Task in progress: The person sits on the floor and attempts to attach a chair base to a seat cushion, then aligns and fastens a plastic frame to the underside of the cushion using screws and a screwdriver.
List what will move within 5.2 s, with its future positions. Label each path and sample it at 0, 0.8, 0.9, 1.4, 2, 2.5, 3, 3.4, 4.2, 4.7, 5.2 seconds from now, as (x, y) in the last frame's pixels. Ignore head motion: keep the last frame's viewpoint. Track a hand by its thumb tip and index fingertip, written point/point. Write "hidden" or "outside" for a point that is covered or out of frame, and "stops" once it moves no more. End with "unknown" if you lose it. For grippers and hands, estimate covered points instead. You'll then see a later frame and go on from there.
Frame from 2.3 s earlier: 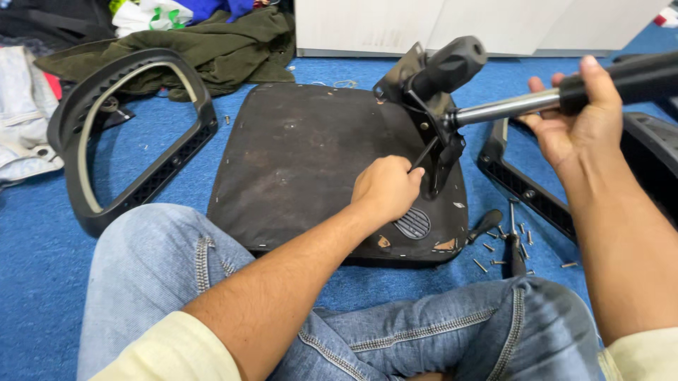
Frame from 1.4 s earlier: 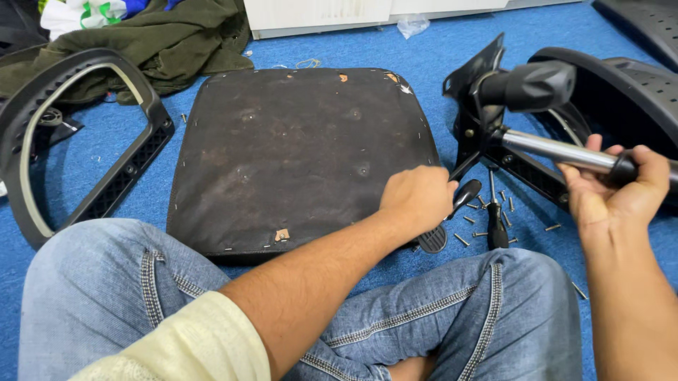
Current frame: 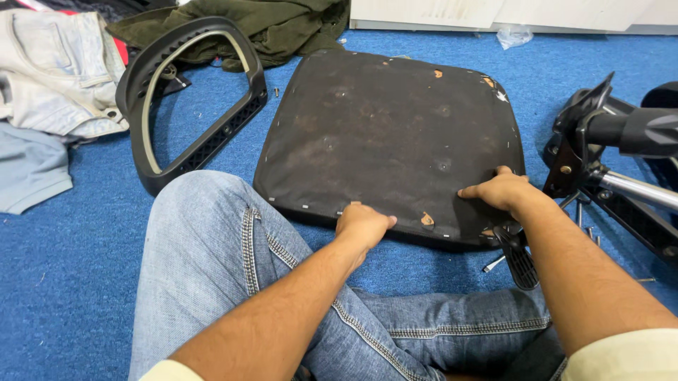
black seat cushion: (390, 143) (390, 131) (385, 129) (374, 128) (373, 143) (377, 148) (379, 139) (377, 140) (397, 121) (414, 121) (415, 120)
black loop armrest with grey trim: (217, 135) (217, 135) (217, 135) (217, 135) (217, 135) (217, 135) (217, 135) (217, 135) (227, 78) (286, 74) (323, 103)
left hand: (398, 217)/(383, 218) (264, 151)/(249, 162) (266, 151)/(255, 167) (276, 134)/(266, 139) (312, 181)/(287, 187) (288, 154)/(275, 154) (310, 158)/(301, 167) (238, 134)/(226, 131) (217, 94)/(211, 100) (279, 88)/(292, 100) (325, 125)/(314, 146)
right hand: (459, 195)/(499, 177) (467, 172)/(492, 159) (468, 167)/(491, 169) (456, 170)/(468, 185) (452, 192)/(450, 197) (410, 230)/(402, 237) (401, 199)/(390, 205) (393, 232)/(403, 238) (442, 176)/(412, 167) (429, 166)/(400, 157) (435, 165)/(408, 156)

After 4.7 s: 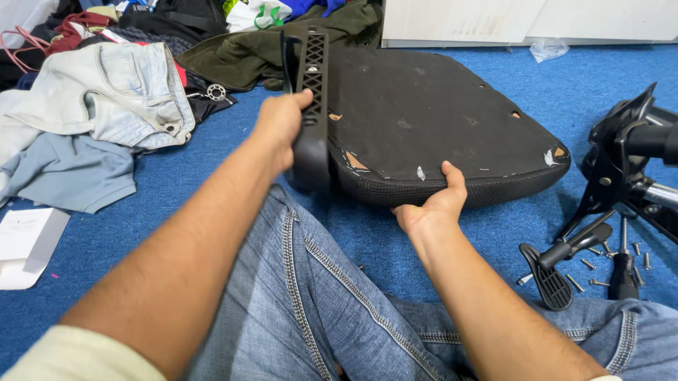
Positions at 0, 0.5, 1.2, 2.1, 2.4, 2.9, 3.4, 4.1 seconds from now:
black seat cushion: (434, 122) (434, 120) (441, 122) (406, 91) (411, 78) (414, 76) (406, 78) (381, 91)
black loop armrest with grey trim: (312, 74) (341, 94) (368, 110) (387, 103) (402, 93) (407, 94) (404, 99) (425, 111)
left hand: (307, 90)/(319, 101) (346, 119)/(336, 140) (371, 104)/(376, 117) (395, 98)/(411, 109) (410, 84)/(426, 101) (415, 91)/(426, 118) (421, 102)/(427, 122) (381, 103)/(383, 118)
right hand: (445, 159)/(419, 154) (451, 158)/(426, 152) (493, 171)/(457, 168) (490, 193)/(524, 143) (511, 150)/(528, 96) (482, 130)/(422, 145) (484, 107)/(466, 110) (510, 121)/(474, 136)

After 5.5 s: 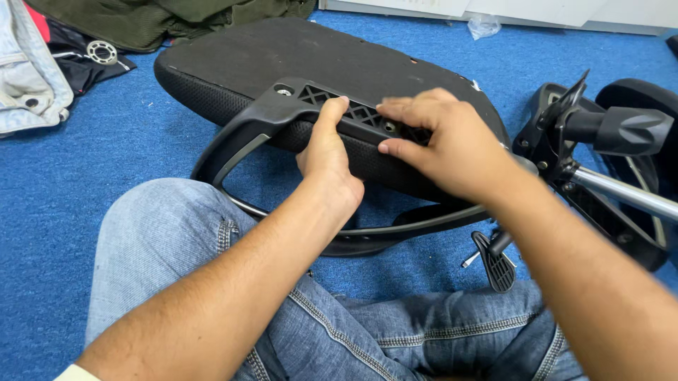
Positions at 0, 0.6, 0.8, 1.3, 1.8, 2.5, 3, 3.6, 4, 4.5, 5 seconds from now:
black seat cushion: (334, 76) (356, 84) (400, 79) (485, 127) (458, 111) (414, 83) (418, 96) (433, 99) (423, 96) (441, 88) (433, 94)
black loop armrest with grey trim: (389, 126) (393, 124) (388, 121) (431, 177) (416, 146) (411, 124) (402, 131) (392, 127) (398, 112) (379, 107) (371, 118)
left hand: (343, 96)/(339, 106) (346, 100)/(345, 107) (335, 100)/(357, 105) (374, 151)/(395, 153) (364, 128)/(391, 137) (346, 143)/(379, 145) (358, 115)/(380, 128) (344, 106)/(381, 129) (326, 110)/(374, 132) (306, 94)/(364, 122) (358, 112)/(376, 125)
right hand: (382, 146)/(382, 104) (482, 142)/(451, 133) (492, 132)/(470, 124) (564, 210)/(541, 196) (522, 268)/(486, 262) (510, 172)/(514, 117) (524, 185)/(498, 132) (518, 195)/(505, 118) (498, 199)/(489, 128) (497, 203)/(492, 137) (572, 190)/(585, 169)

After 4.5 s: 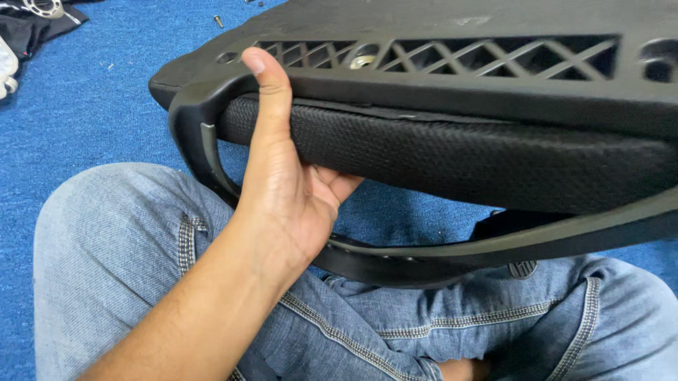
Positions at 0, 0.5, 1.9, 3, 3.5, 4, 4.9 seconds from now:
black seat cushion: (456, 16) (444, 28) (387, 18) (377, 64) (371, 57) (345, 108) (394, 76)
black loop armrest with grey trim: (363, 58) (353, 77) (341, 73) (332, 85) (321, 80) (353, 58) (353, 108)
left hand: (245, 51)/(346, 83) (332, 71)/(364, 86) (321, 64)/(346, 62) (287, 110)/(341, 104) (281, 111)/(338, 100) (283, 101)/(333, 99) (312, 86)/(327, 94)
right hand: (544, 185)/(534, 87) (674, 162)/outside outside/(607, 69) (511, 172)/(531, 99) (508, 176)/(530, 99) (537, 142)/(550, 81) (506, 221)/(523, 135)

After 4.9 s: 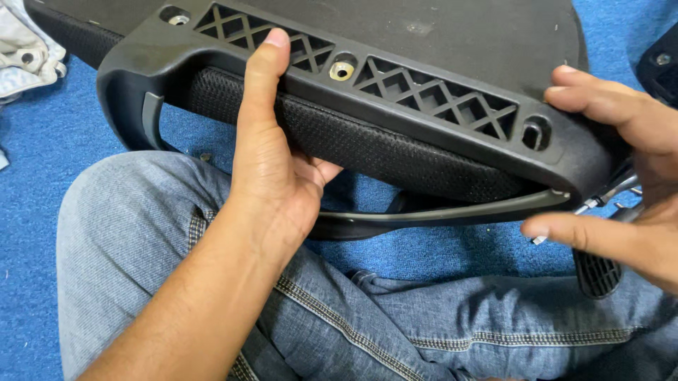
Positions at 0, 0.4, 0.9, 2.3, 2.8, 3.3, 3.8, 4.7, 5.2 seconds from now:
black seat cushion: (392, 26) (377, 16) outside (382, 18) (385, 36) (374, 36) (363, 2) (339, 15) (368, 15)
black loop armrest with grey trim: (342, 69) (348, 66) (356, 50) (342, 91) (340, 108) (347, 64) (365, 49) (348, 80) (348, 78)
left hand: (278, 36)/(320, 56) (276, 43)/(328, 59) (263, 57)/(338, 84) (212, 69)/(316, 59) (280, 73)/(316, 81) (227, 61)/(321, 58) (294, 68)/(331, 68) (253, 38)/(321, 60) (261, 33)/(317, 54)
right hand: (537, 215)/(568, 102) (526, 181)/(518, 83) (408, 127)/(385, 33) (405, 176)/(373, 81) (391, 188)/(366, 88) (397, 130)/(381, 38) (418, 110)/(415, 0) (408, 145)/(379, 75) (403, 145)/(380, 69)

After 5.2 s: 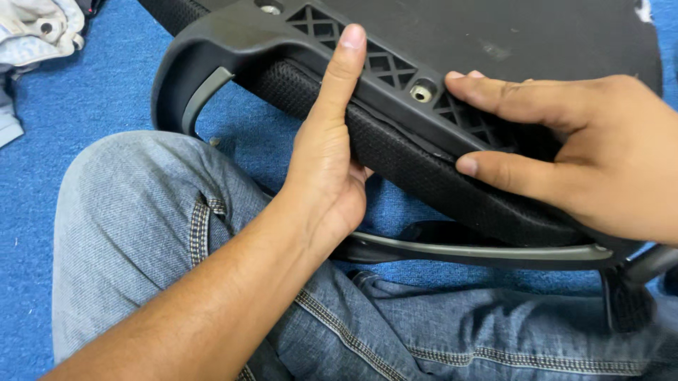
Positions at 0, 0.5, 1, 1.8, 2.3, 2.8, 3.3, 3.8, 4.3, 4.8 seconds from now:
black seat cushion: (456, 32) (465, 23) (433, 19) (434, 13) (451, 27) (490, 56) (493, 67) (496, 82) stops
black loop armrest with grey trim: (422, 92) (429, 88) (418, 97) (415, 93) (415, 94) (418, 97) (414, 102) (417, 106) (416, 104) (410, 105)
left hand: (352, 39)/(385, 61) (273, 68)/(356, 64) (338, 29)/(382, 62) (368, 50)/(377, 66) (370, 52)/(379, 65) (368, 49)/(387, 59) (366, 54)/(386, 66) (368, 55)/(382, 61) (365, 57)/(384, 61) (363, 55)/(378, 60)
right hand: (471, 166)/(455, 87) (477, 155)/(492, 59) (471, 169)/(471, 80) (584, 259)/(611, 185) (561, 242)/(617, 180) (575, 245)/(620, 180) (573, 253)/(614, 193) (573, 256)/(624, 202) (565, 260)/(622, 198) (566, 266)/(612, 193)

